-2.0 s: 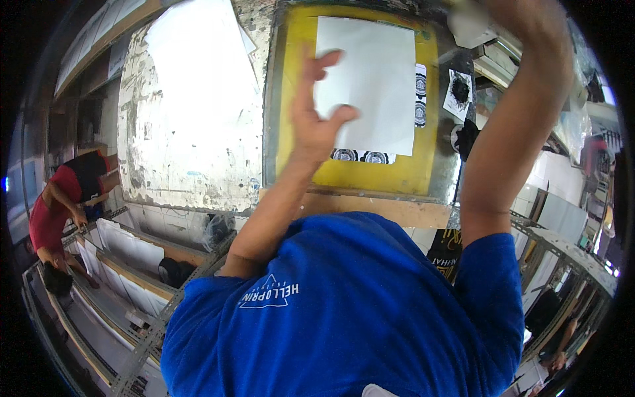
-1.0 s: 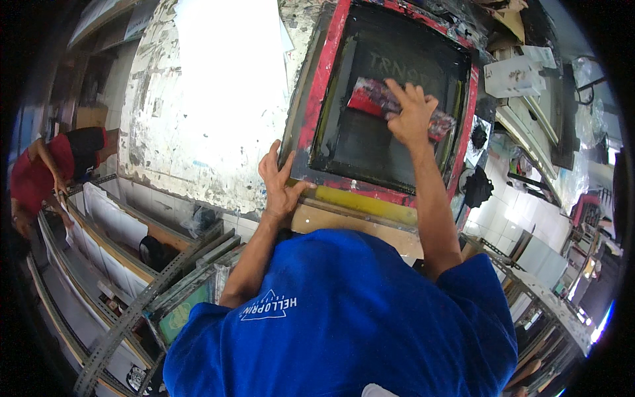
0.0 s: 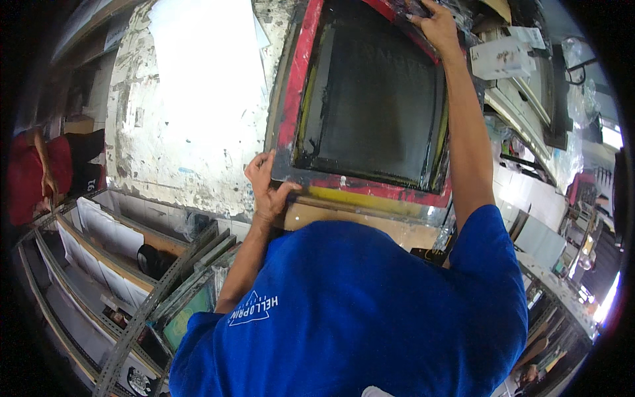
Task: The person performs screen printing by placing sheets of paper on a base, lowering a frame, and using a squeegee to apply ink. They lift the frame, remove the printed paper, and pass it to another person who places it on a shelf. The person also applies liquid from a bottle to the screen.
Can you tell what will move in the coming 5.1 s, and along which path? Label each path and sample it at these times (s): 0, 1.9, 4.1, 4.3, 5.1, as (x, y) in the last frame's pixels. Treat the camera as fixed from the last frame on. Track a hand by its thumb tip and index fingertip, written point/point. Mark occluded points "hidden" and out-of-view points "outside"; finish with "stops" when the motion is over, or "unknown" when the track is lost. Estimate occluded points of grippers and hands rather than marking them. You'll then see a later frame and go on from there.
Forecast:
ink-stained red squeegee: (422, 22) hidden hidden hidden (384, 157)
white paper sheet: hidden (337, 73) (109, 218) stops
left hand: (302, 186)/(273, 153) (233, 37)/(230, 38) (379, 150)/(388, 126) (382, 151)/(391, 123) (299, 182)/(273, 143)

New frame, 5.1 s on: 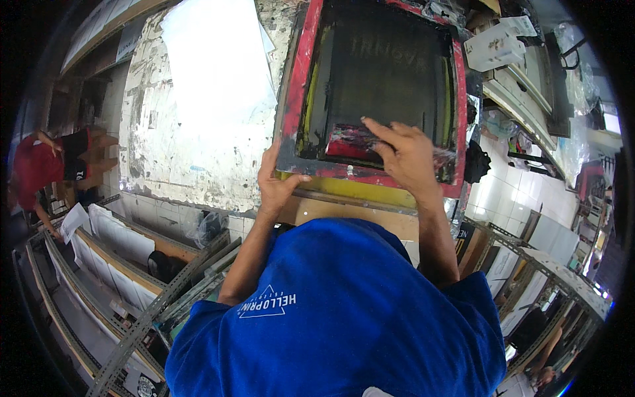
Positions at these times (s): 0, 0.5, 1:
ink-stained red squeegee: (387, 146) (381, 106) (388, 25)
left hand: (307, 177)/(281, 139) (305, 181)/(287, 147) (310, 183)/(287, 150)
right hand: (376, 151)/(367, 121) (378, 116)/(366, 81) (384, 31)/(372, 4)

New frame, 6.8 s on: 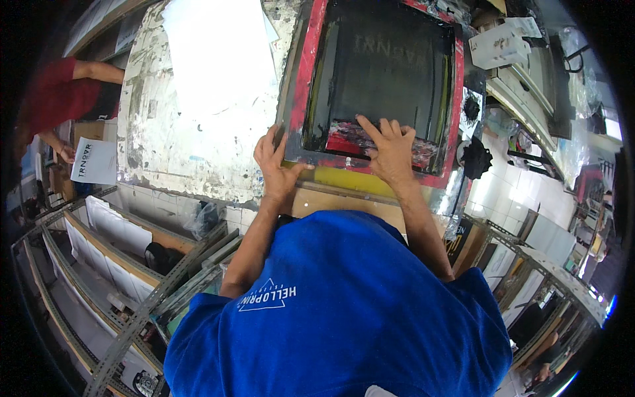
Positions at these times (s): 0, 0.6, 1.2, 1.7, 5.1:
ink-stained red squeegee: (380, 144) (397, 35) (409, 7) (404, 93) hidden
left hand: (309, 167)/(288, 133) (311, 173)/(289, 140) (311, 176)/(286, 141) (312, 165)/(273, 126) (383, 129)/(391, 107)
right hand: (373, 148)/(363, 117) (393, 39)/(381, 10) (406, 7)/outside (415, 105)/(416, 59) unknown

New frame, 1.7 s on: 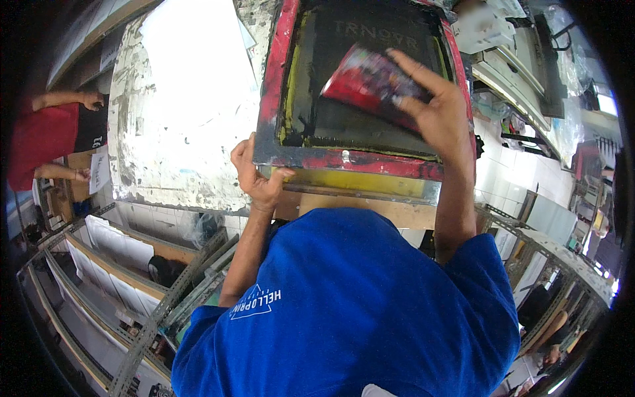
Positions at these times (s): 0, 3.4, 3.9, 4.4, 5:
ink-stained red squeegee: (382, 87) hidden hidden hidden (367, 141)
white paper sheet: hidden (353, 74) (357, 79) (363, 88) hidden
left hand: (298, 168)/(255, 134) (369, 123)/(374, 100) unknown

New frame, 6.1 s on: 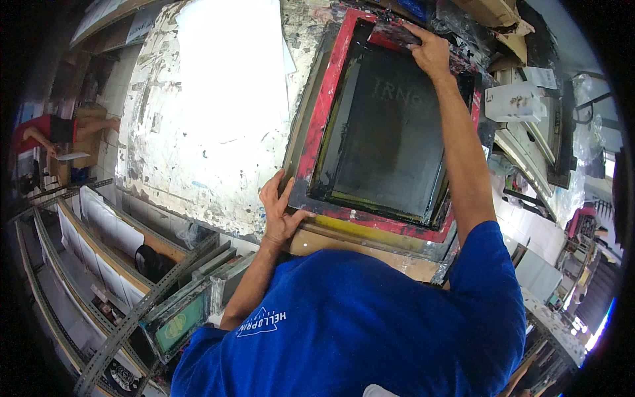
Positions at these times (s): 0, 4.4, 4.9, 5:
left hand: (313, 214)/(294, 178) (396, 180)/(407, 154) stops

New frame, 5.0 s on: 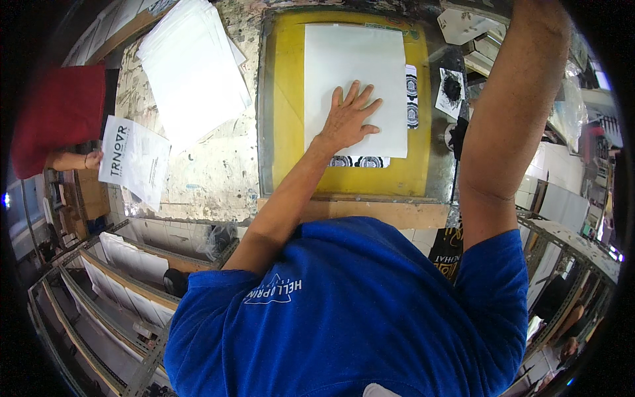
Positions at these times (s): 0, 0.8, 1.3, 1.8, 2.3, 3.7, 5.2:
red screen printing frame: hidden (352, 89) (349, 82) (344, 82) (350, 81) outside outside
ink-stained red squeegee: hidden (368, 136) (362, 92) (356, 10) (361, 39) hidden outside
white paper sheet: (355, 89) hidden hidden hidden hidden (357, 90) (140, 158)
left hand: (377, 130)/(380, 101) (300, 176)/(264, 141) (300, 180)/(275, 152) (304, 182)/(274, 153) (304, 181)/(269, 154) (313, 32)/(307, 31) (232, 92)/(225, 91)

